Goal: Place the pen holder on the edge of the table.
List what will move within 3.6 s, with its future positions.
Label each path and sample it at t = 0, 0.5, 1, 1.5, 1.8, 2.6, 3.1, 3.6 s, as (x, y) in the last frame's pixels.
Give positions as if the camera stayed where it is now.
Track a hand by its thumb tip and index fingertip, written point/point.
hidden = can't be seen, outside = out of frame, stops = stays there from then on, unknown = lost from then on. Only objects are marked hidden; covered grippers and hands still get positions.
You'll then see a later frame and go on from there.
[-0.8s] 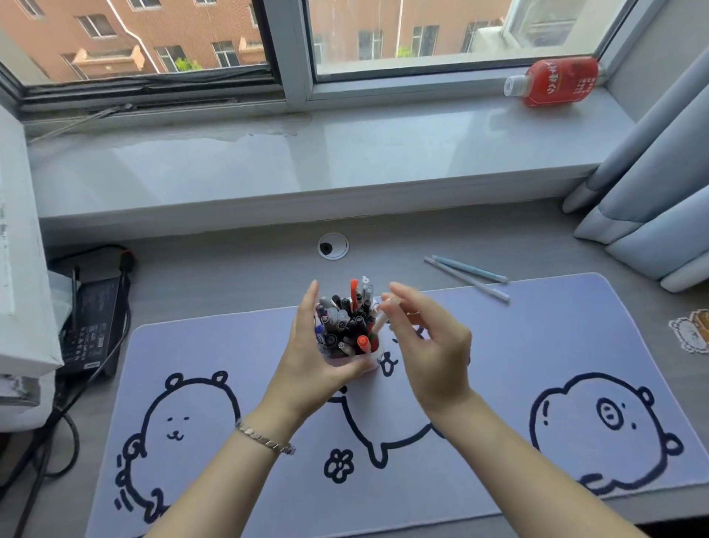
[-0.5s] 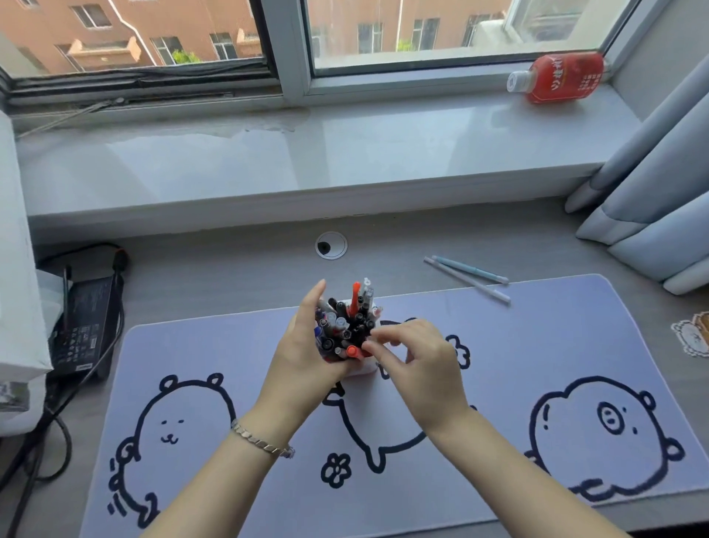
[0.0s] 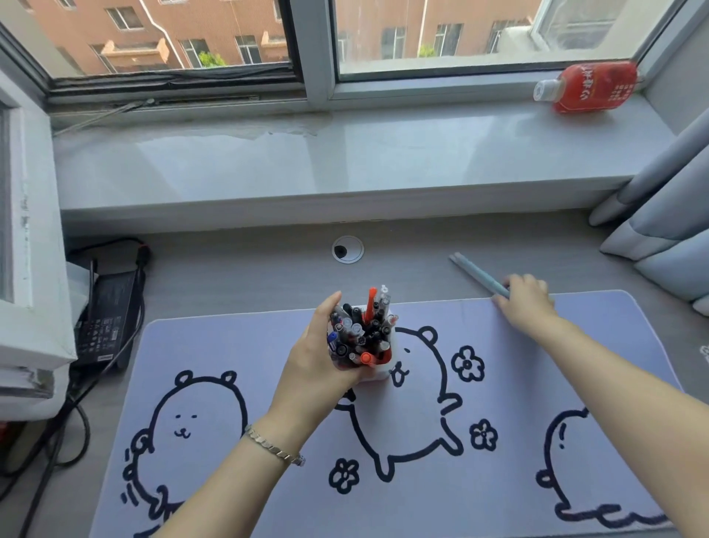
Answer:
pen holder full of pens: (362, 342) (362, 341) (356, 342) (362, 345) (361, 346) (363, 345) (266, 280) (262, 269)
light blue pen: (483, 276) (443, 331) hidden hidden hidden hidden hidden hidden
translucent white pen: (480, 280) (431, 363) (427, 367) (423, 369) (497, 340) (386, 341) hidden hidden
left hand: (379, 367)/(344, 292) (378, 369)/(345, 294) (381, 370)/(345, 294) (381, 368)/(346, 293) (379, 369)/(345, 294) (383, 381)/(348, 289) (282, 303)/(250, 236) (261, 291)/(245, 223)
right hand: (497, 294)/(505, 287) (472, 330)/(458, 331) (371, 341)/(377, 309) (438, 383)/(447, 389) (521, 311)/(522, 315) (399, 347)/(383, 324) (398, 333)/(387, 328) (406, 340)/(396, 336)

